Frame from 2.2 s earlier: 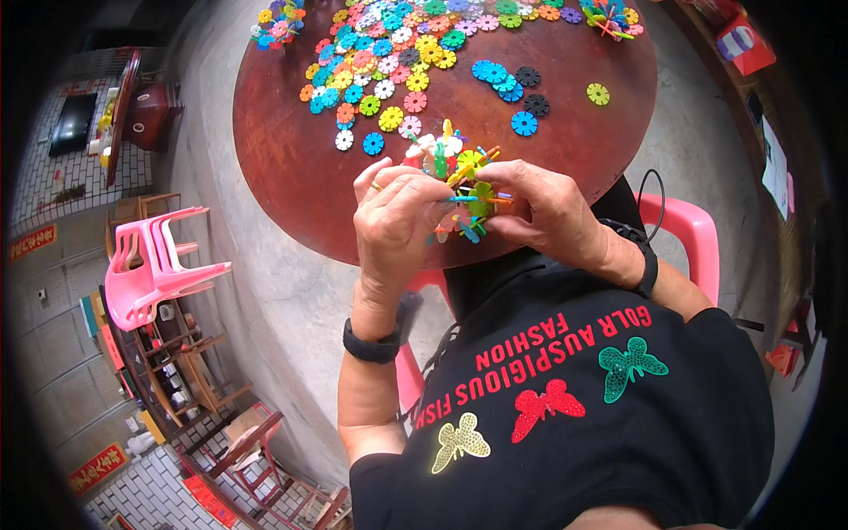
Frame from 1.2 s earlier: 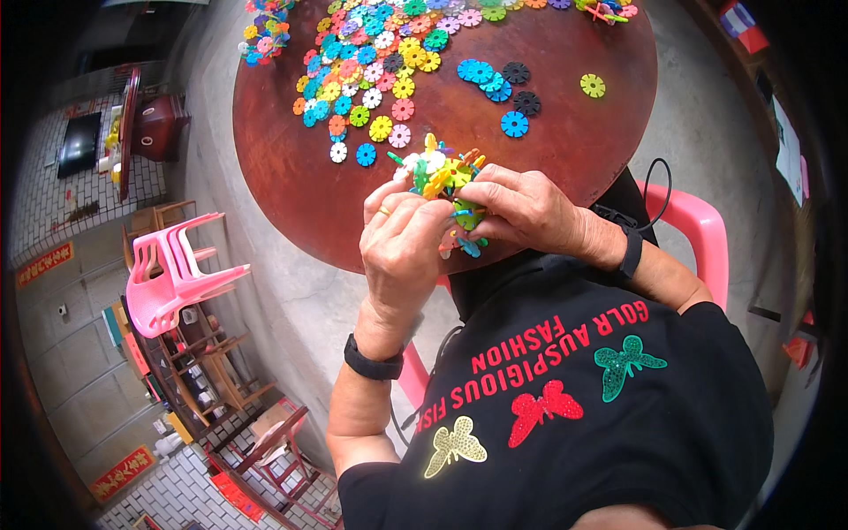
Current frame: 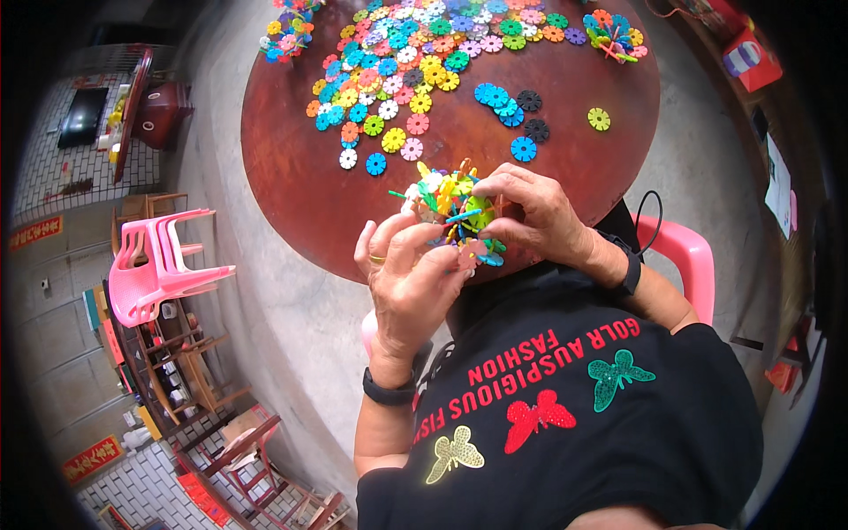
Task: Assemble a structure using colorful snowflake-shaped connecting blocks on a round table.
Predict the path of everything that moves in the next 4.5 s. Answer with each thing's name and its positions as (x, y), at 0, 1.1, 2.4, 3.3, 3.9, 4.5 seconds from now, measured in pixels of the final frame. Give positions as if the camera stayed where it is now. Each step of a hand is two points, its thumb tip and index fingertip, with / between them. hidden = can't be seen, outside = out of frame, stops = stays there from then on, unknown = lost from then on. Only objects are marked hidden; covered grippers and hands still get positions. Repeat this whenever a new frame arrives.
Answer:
blue snowflake disc: (464, 216) (469, 220) (452, 196) (443, 205) (439, 207) (438, 210)
yellow snowflake disc: (392, 140) (391, 147) (445, 226) (447, 232) (456, 237) (453, 240)
left hand: (462, 266)/(453, 254) (397, 146)/(389, 141) (435, 222)/(432, 214) (442, 236)/(435, 229) (442, 238)/(444, 226) (439, 237)/(434, 237)
right hand: (484, 232)/(474, 192) (489, 233)/(481, 199) (484, 232)/(474, 207) (472, 242)/(463, 209) (470, 243)/(461, 211) (468, 252)/(475, 215)

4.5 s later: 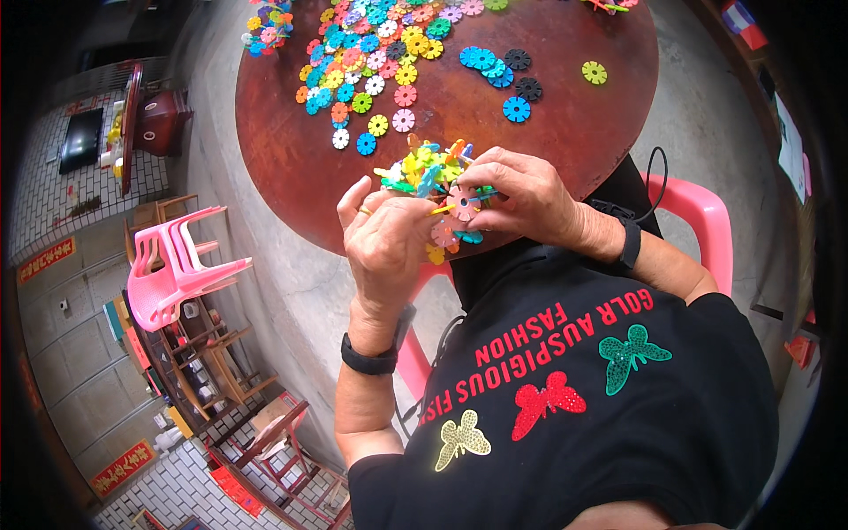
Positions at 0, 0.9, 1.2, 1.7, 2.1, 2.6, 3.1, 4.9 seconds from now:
blue snowflake disc: (428, 180) (445, 185) hidden hidden hidden hidden hidden hidden
yellow snowflake disc: (443, 209) (458, 215) (455, 196) (450, 190) (453, 182) (449, 184) (446, 172) (425, 185)
coral pink snowflake disc: (405, 95) (405, 95) (405, 95) (405, 95) (405, 95) (405, 95) (408, 93) (438, 213)
left hand: (432, 208)/(427, 208) (455, 219)/(450, 210) (445, 202)/(439, 189) (469, 228)/(457, 225) (466, 219)/(454, 215) (387, 113)/(381, 106) (418, 99)/(394, 91) (432, 214)/(427, 211)
right hand: (465, 220)/(467, 182) (475, 235)/(472, 198) (476, 215)/(472, 175) (483, 188)/(481, 161) (489, 214)/(485, 196) (488, 210)/(482, 197) (481, 224)/(470, 189) (467, 217)/(453, 184)

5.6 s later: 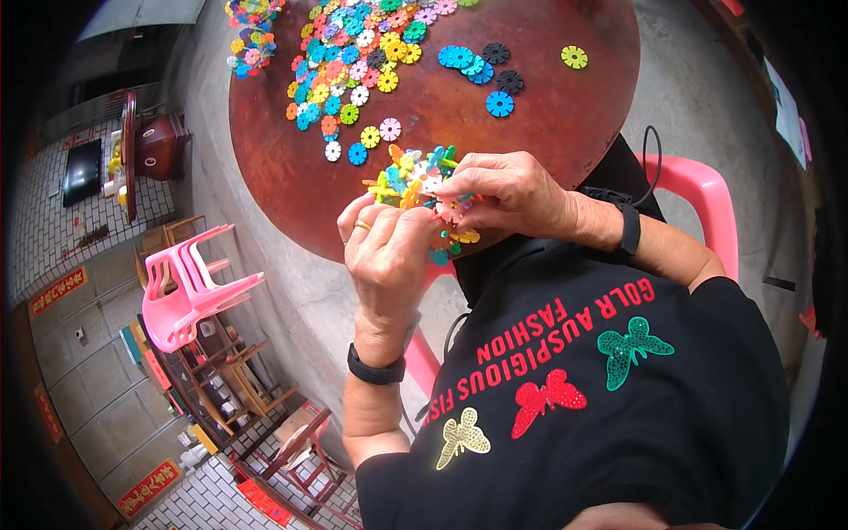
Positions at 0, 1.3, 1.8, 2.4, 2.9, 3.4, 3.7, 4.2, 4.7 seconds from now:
coral pink snowflake disc: (439, 216) (427, 194) (427, 197) (422, 197) (424, 200) (426, 199) (430, 196) (423, 201) (427, 192)
light pink snowflake disc: (390, 129) (390, 129) (390, 129) (396, 120) (396, 121) (383, 130) (338, 187) (431, 223) (324, 188)
left hand: (433, 219)/(428, 217) (461, 219)/(445, 209) (352, 143)/(347, 134) (398, 125)/(388, 114) (399, 128)/(384, 117) (392, 131)/(376, 125) (335, 182)/(328, 185) (427, 221)/(415, 224) (327, 187)/(322, 188)
right hand: (456, 227)/(441, 191) (482, 202)/(481, 179) (484, 188)/(481, 178) (478, 214)/(460, 179) (479, 208)/(469, 188) (475, 200)/(470, 180) (478, 201)/(471, 178) (473, 204)/(464, 182) (476, 196)/(469, 181)

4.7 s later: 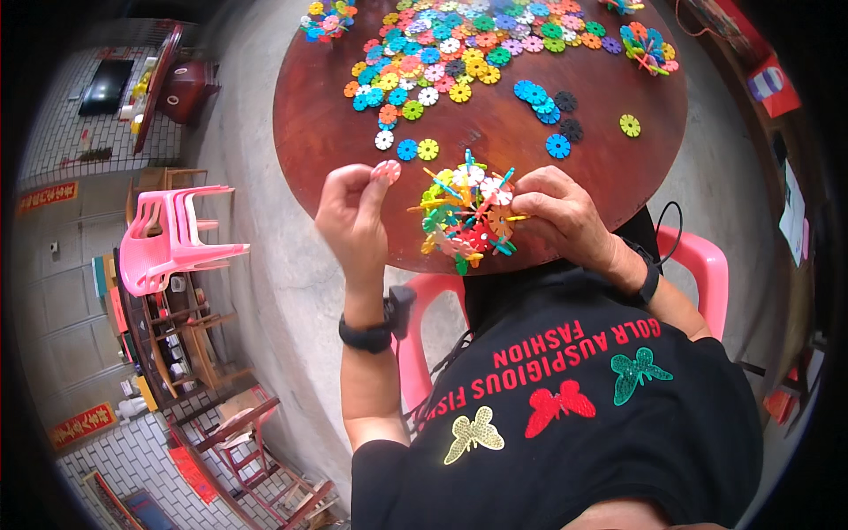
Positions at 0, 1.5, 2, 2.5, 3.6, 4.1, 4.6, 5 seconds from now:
multicolored snowflake block ball: (468, 212) (466, 212) (467, 212) (463, 208) (481, 210) (484, 215) (486, 218) (481, 223)
coral pink snowflake disc: (485, 205) (477, 209) (470, 202) (466, 199) (474, 185) (478, 192) (481, 192) (473, 194)
light pink snowflake disc: (387, 171) (435, 165) stops
lime green snowflake disc: (412, 110) (482, 236) (466, 225) (455, 220) (481, 216) (490, 222) stops
left hand: (381, 173)/(376, 172) (473, 238)/(470, 232) (466, 225)/(458, 221) (459, 220)/(448, 217) (474, 216)/(469, 210) (483, 224)/(474, 217) (489, 220)/(481, 213) (481, 234)/(484, 211)
right hand: (516, 223)/(517, 207) (510, 234)/(514, 213) (504, 233)/(508, 205) (487, 232)/(495, 200) (498, 238)/(495, 195) (508, 250)/(500, 204) (508, 251)/(501, 206) (507, 242)/(498, 201)

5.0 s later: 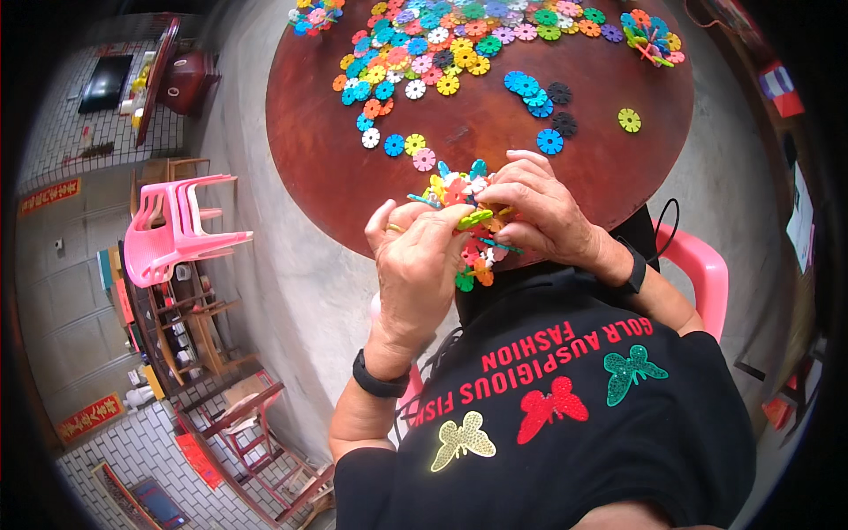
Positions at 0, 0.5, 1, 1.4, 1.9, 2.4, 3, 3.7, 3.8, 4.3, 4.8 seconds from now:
lime green snowflake disc: (474, 219) (474, 209) (471, 204) (476, 197) (493, 183) (487, 188) (469, 204) stops
white snowflake disc: (415, 89) (415, 89) (415, 89) (415, 89) (418, 87) (394, 118) (462, 227) (469, 234) (468, 234) (478, 234) (480, 235)
left hand: (464, 233)/(467, 210) (465, 237)/(454, 203) (438, 236)/(436, 217) (375, 172)/(371, 160) (423, 85)/(413, 78) (396, 111)/(391, 108) (454, 232)/(447, 231) (455, 236)/(452, 233) (455, 237)/(452, 232) (465, 237)/(465, 233) (471, 236)/(467, 232)
right hand: (491, 243)/(483, 200) (493, 223)/(497, 181) (508, 232)/(508, 218) (513, 219)/(509, 210) (525, 205)/(520, 192) (521, 205)/(520, 195) (511, 217)/(511, 206) (494, 249)/(484, 212) (492, 252)/(483, 215) stops

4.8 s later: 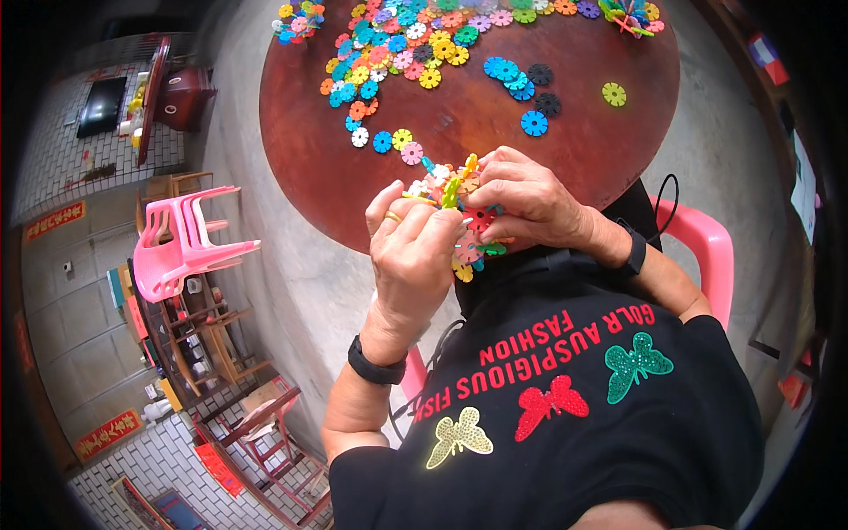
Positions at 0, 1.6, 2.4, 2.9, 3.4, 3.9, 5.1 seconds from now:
multicolored snowflake block ball: (454, 217) (470, 227) (468, 232) (467, 234) (471, 241) (460, 189) (454, 201)
lime green snowflake disc: (450, 192) (450, 182) (452, 187) (451, 189) (452, 194) (450, 151) (438, 182)
white snowflake disc: (466, 221) (461, 205) (455, 203) (452, 211) (465, 213) (464, 179) (456, 196)
left hand: (460, 224)/(455, 221) (447, 218)/(443, 216) (438, 217)/(436, 213) (439, 223)/(436, 219) (456, 224)/(445, 225) (459, 192)/(459, 180) (360, 118)/(361, 111)

